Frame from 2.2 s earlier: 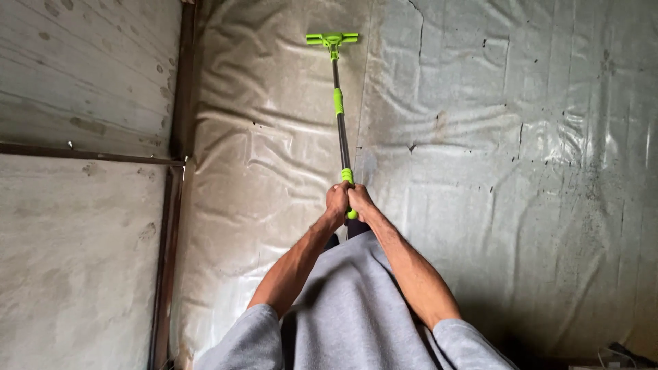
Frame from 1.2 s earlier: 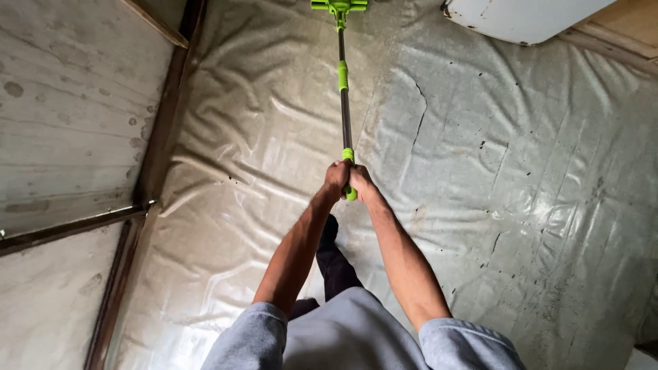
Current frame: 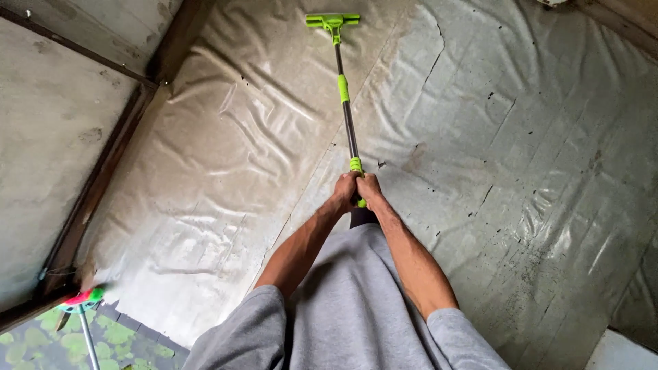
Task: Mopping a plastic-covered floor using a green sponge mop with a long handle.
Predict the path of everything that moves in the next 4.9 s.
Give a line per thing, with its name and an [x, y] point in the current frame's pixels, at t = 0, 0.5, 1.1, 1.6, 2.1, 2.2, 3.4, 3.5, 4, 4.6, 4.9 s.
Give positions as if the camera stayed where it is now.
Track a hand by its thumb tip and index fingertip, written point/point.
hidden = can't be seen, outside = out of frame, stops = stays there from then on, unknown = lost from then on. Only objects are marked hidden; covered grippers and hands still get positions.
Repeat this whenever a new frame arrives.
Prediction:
green sponge mop with long handle: [343, 89] outside outside [438, 70] [462, 91] [460, 85] [458, 22] [474, 38] [513, 85] [424, 37] [397, 14]
left hand: [363, 172]/[361, 178] [392, 78]/[391, 86] [409, 53]/[406, 63] [468, 134]/[463, 138] [509, 144]/[496, 151] [506, 138]/[494, 144] [526, 58]/[516, 69] [539, 73]/[528, 83] [579, 107]/[567, 114] [504, 60]/[494, 70] [488, 24]/[481, 35]
right hand: [353, 175]/[347, 181] [392, 65]/[386, 77] [416, 40]/[410, 53] [486, 133]/[478, 140] [520, 150]/[510, 155] [516, 143]/[507, 149] [522, 62]/[515, 70] [539, 75]/[531, 82] [585, 108]/[577, 113] [502, 66]/[499, 72] [481, 35]/[480, 42]

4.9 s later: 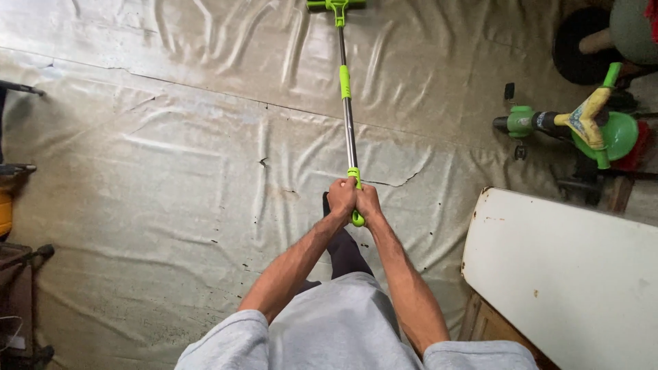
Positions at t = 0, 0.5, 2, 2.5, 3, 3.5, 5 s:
green sponge mop with long handle: [344, 83] [335, 107] [355, 145] [350, 172] [257, 116] [114, 57] outside
left hand: [356, 180]/[353, 182] [344, 185]/[342, 186] [358, 207]/[362, 216] [350, 167]/[343, 177] [273, 118]/[281, 126] [144, 58]/[155, 65] outside
right hand: [355, 183]/[355, 187] [338, 181]/[340, 185] [352, 159]/[358, 168] [361, 208]/[366, 221] [323, 202]/[337, 202] [154, 89]/[173, 84] outside

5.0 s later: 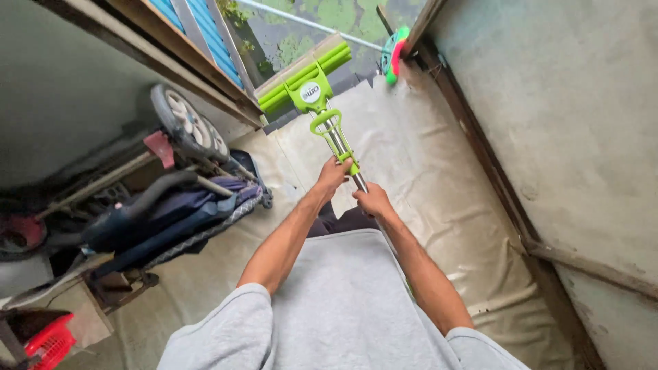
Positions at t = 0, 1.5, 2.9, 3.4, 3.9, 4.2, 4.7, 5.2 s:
green sponge mop with long handle: [354, 173] outside outside outside outside outside outside outside
left hand: [354, 161]/[349, 160] outside outside outside outside/[307, 9] outside/[306, 8] outside outside
right hand: [353, 192]/[358, 198] [338, 8]/[349, 21] [332, 12]/[337, 24] [332, 10]/[337, 20] [330, 2]/[338, 8] [329, 1]/[336, 6] [330, 0]/[338, 14] outside/[348, 10]

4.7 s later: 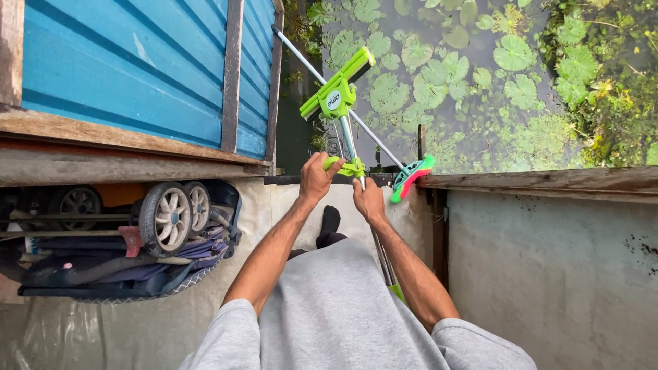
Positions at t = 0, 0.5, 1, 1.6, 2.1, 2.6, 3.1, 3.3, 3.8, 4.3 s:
green sponge mop with long handle: [357, 166] [368, 171] [360, 187] [361, 187] [358, 202] [332, 308] outside outside outside outside
left hand: [343, 161]/[328, 167] [366, 147]/[345, 153] [361, 145]/[341, 150] [357, 173]/[338, 147] [354, 212]/[361, 220] [341, 284]/[337, 289] outside outside outside outside
right hand: [356, 179]/[360, 187] [367, 182]/[368, 195] [359, 195]/[361, 208] [360, 201]/[360, 217] [354, 225]/[357, 224] [313, 354]/[323, 355] outside outside outside outside

